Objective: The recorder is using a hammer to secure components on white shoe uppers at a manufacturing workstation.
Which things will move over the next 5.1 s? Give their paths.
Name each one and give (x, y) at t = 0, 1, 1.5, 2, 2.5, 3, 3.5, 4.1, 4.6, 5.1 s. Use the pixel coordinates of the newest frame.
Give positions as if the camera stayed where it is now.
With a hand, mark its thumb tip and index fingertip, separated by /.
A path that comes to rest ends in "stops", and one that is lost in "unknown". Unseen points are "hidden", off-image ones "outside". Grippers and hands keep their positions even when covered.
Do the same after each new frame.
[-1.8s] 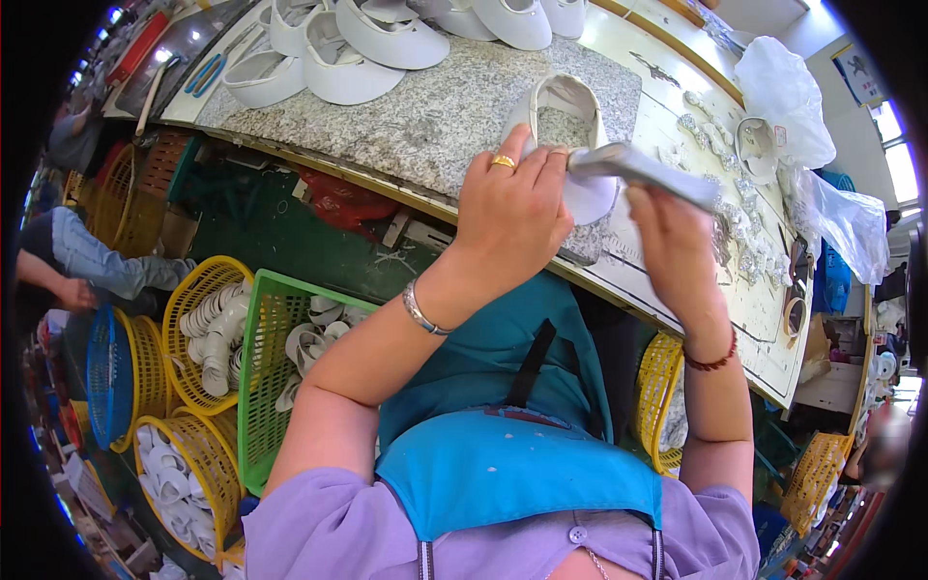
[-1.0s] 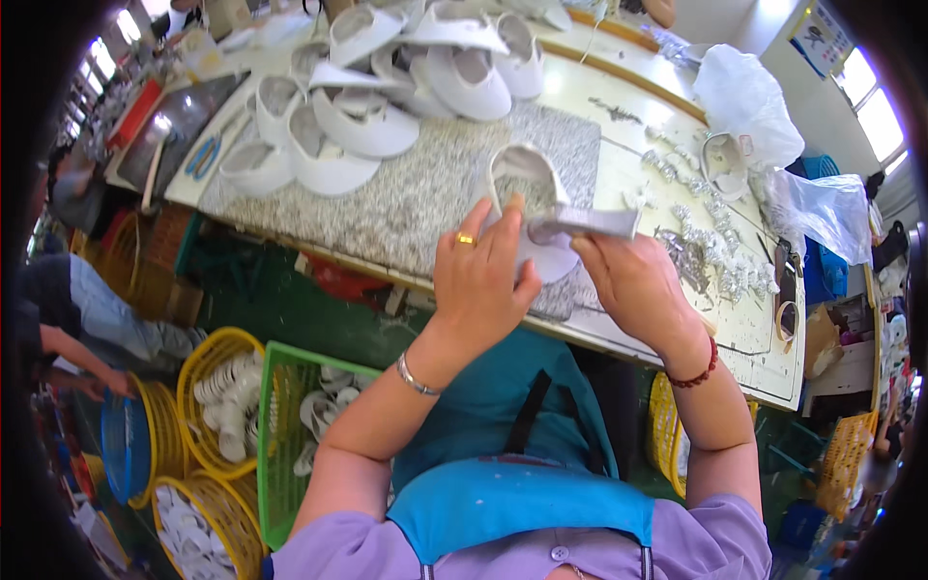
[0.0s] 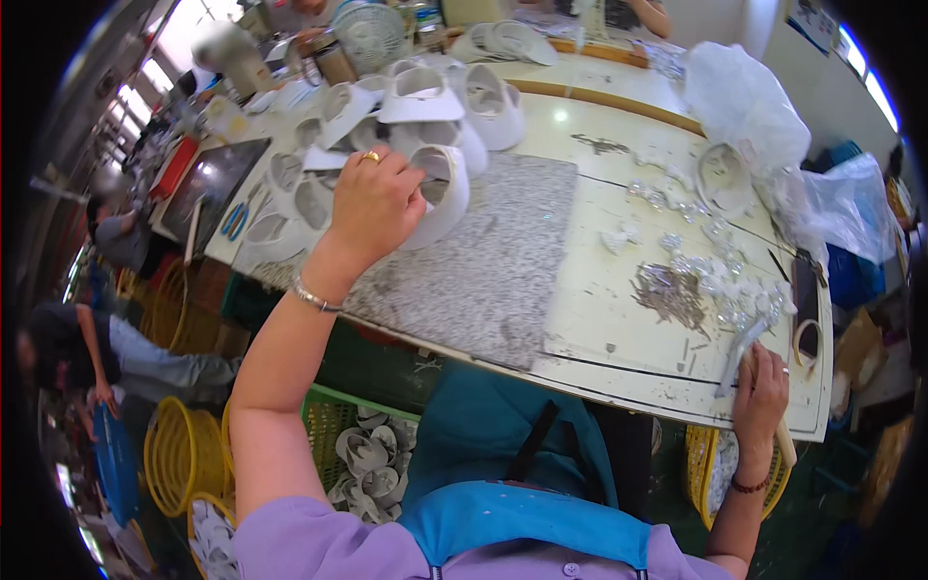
white shoe upper: (435, 196) (413, 205) stops
white shoe upper: (722, 180) (717, 172) (607, 184) (522, 270) (525, 256) (511, 252) stops
sparkly silver bow: (619, 239) (619, 239) (619, 239) (619, 239) (619, 239) hidden hidden (660, 283) (606, 306) (601, 320)
left hand: (408, 196)/(414, 183) (688, 164)/(681, 151) (569, 166)/(576, 120) (489, 249)/(509, 220) (507, 246)/(497, 250) (617, 237)/(605, 224) (625, 240)/(629, 226) (656, 319)/(663, 300) (601, 310)/(605, 314) (595, 326)/(611, 316)
right hand: (745, 364)/(754, 340) (734, 374)/(747, 347) (756, 367)/(764, 342) (672, 304)/(667, 274) (667, 297)/(674, 300) (664, 303)/(674, 304) (681, 295)/(681, 290) (706, 283)/(705, 273) (629, 346)/(626, 334) (624, 348)/(621, 330)

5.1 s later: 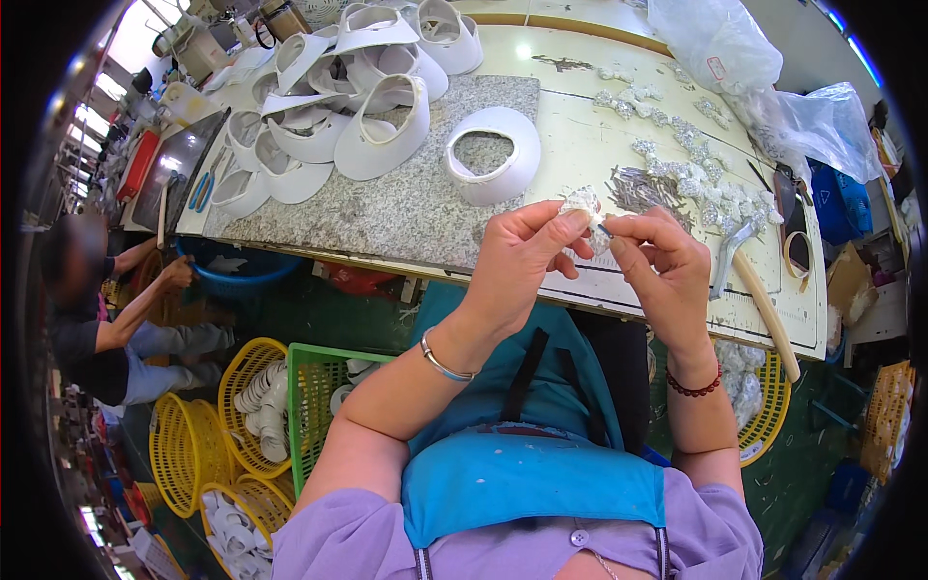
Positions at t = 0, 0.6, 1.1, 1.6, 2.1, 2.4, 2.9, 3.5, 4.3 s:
white shoe upper: (492, 157) (492, 157) (492, 157) (492, 157) (492, 157) (492, 157) (492, 157) (492, 157) (490, 135)
sparkly silver bow: (584, 217) (582, 224) (585, 225) (585, 232) (581, 233) (586, 232) (601, 226) (592, 229) (610, 235)
left hand: (578, 218)/(595, 212) (578, 223)/(588, 228) (580, 229)/(595, 219) (581, 225)/(593, 228) (570, 227)/(596, 231) (575, 229)/(600, 226) (591, 236)/(605, 219) (595, 233)/(603, 220) (538, 173)/(524, 130)

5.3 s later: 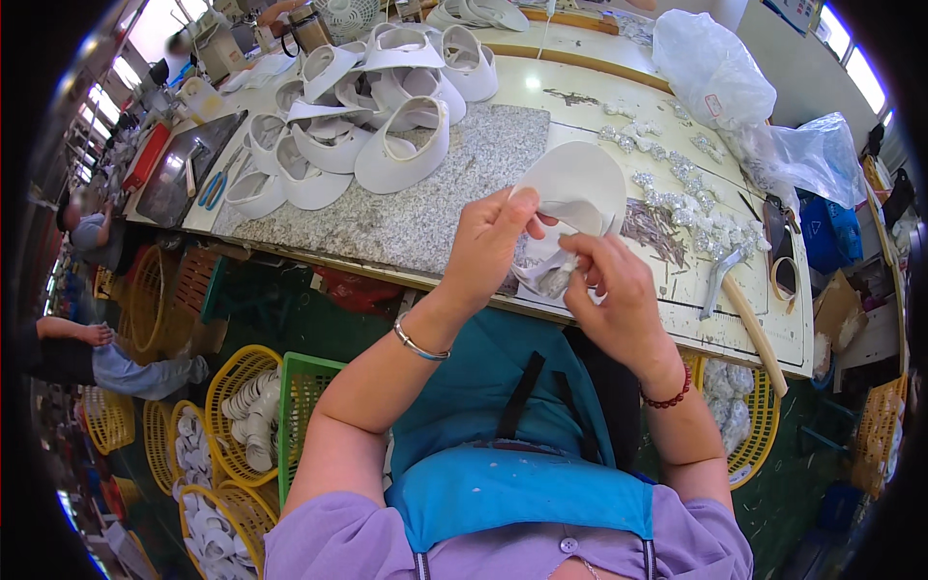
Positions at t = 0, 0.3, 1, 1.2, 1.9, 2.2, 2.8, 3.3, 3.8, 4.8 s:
white shoe upper: (571, 215) (568, 220) (565, 227) (568, 228) (560, 240) (562, 244) (571, 246) (569, 244) (568, 245) (564, 269)
sparkly silver bow: (568, 273) (610, 329) (559, 250) (564, 256) (560, 257) (569, 256) (580, 261) (584, 259) (579, 263) (580, 284)
left hand: (530, 201)/(550, 208) (540, 227)/(556, 199) (537, 232)/(534, 177) (539, 260)/(564, 216) (546, 251)/(550, 229) (546, 256)/(545, 243) (556, 261)/(556, 250) (556, 265)/(551, 250) (559, 261)/(552, 252) (548, 274)/(553, 256)
right hand: (578, 272)/(572, 240) (619, 312)/(599, 288) (581, 247)/(580, 235) (579, 244)/(579, 233) (578, 258)/(577, 245) (570, 268)/(579, 242) (568, 265)/(577, 245) (569, 264)/(573, 241) (570, 270)/(574, 239) (577, 277)/(584, 265)

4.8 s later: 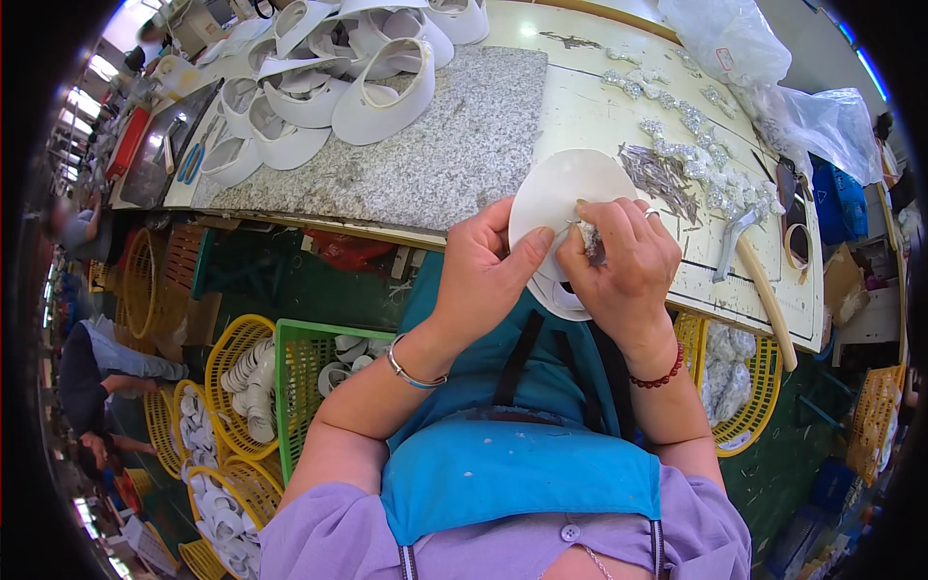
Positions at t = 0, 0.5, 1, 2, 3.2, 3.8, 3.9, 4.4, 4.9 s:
white shoe upper: (567, 222) (570, 224) (591, 221) (648, 208) (623, 206) (573, 216) (571, 219) (567, 220) (564, 211)
sparkly silver bow: (584, 239) (587, 240) (590, 238) hidden hidden (568, 230) (565, 231) (567, 231) (572, 222)
left hand: (549, 228)/(554, 207) (552, 237)/(558, 218) (552, 258)/(562, 223) (609, 262)/(619, 199) (590, 240)/(591, 196) (551, 227)/(560, 213) (546, 226)/(558, 213) (546, 227)/(559, 206) (551, 225)/(558, 202)
right hand: (581, 231)/(589, 218) (580, 231)/(592, 219) (579, 226)/(593, 215) (632, 217)/(645, 205) (626, 220)/(623, 196) (580, 244)/(582, 233) (577, 243)/(580, 234) (580, 244)/(584, 241) (584, 229)/(597, 226)

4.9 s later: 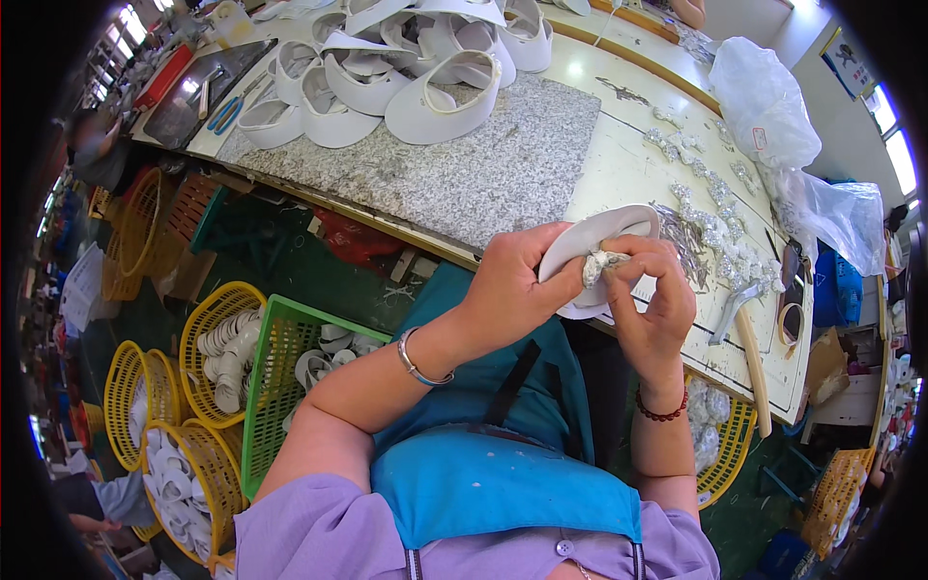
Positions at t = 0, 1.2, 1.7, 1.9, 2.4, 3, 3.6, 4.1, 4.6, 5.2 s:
hammer with wooden handle: (748, 338) (748, 338) (748, 338) (748, 338) (748, 338) (748, 338) (748, 338) (747, 330) (752, 309) (613, 249)
white shoe upper: (596, 254) (593, 260) (600, 263) (602, 267) (613, 283) (564, 277) (558, 253) (546, 195) (538, 183) (543, 183)
sparkly silver bow: (600, 265) (602, 272) (610, 271) (609, 276) (608, 291) (579, 265) (573, 247) hidden hidden hidden
left hand: (582, 264)/(591, 244) (583, 269)/(587, 258) (579, 270)/(601, 238) (579, 276)/(602, 246) (583, 281)/(613, 251) (559, 265)/(554, 262) (544, 241)/(549, 233) (512, 243)/(542, 204) (516, 235)/(522, 193) (523, 232)/(527, 199)
right hand: (608, 274)/(623, 274) (602, 281)/(634, 305) (615, 276)/(643, 288) (617, 280)/(643, 281) (619, 286)/(640, 262) (587, 283)/(607, 252) (589, 271)/(614, 231) (745, 334)/(757, 317) (746, 294)/(730, 289) (612, 208)/(584, 227)

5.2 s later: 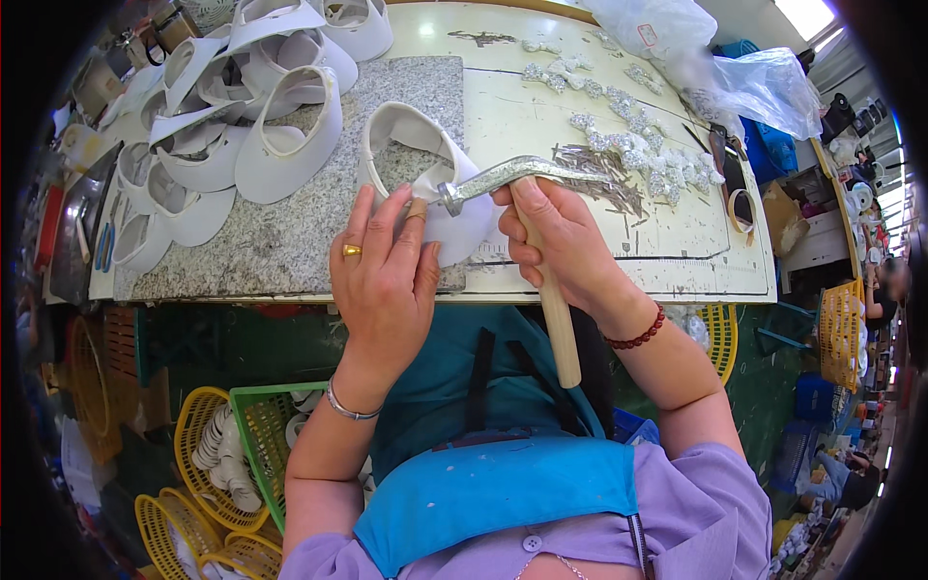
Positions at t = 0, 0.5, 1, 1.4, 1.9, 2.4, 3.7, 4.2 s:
hammer with wooden handle: (531, 225) (513, 202) (516, 185) (491, 200) (497, 196) (516, 190) (594, 256) (594, 256)
white shoe upper: (426, 181) (421, 183) (421, 181) (416, 179) (415, 182) (444, 165) (434, 194) (436, 197)
left hand: (427, 244)/(417, 206) (423, 245)/(417, 211) (421, 245)/(413, 211) (420, 241)/(414, 208) (417, 245)/(412, 210) (431, 244)/(432, 202) (437, 244)/(434, 223) (437, 249)/(435, 222)
right hand: (514, 179)/(490, 209) (480, 196)/(479, 198) (488, 198)/(488, 187) (486, 229)/(463, 213) (485, 227)/(468, 215) (501, 213)/(475, 200) (459, 231)/(460, 215) (466, 218)/(466, 214)

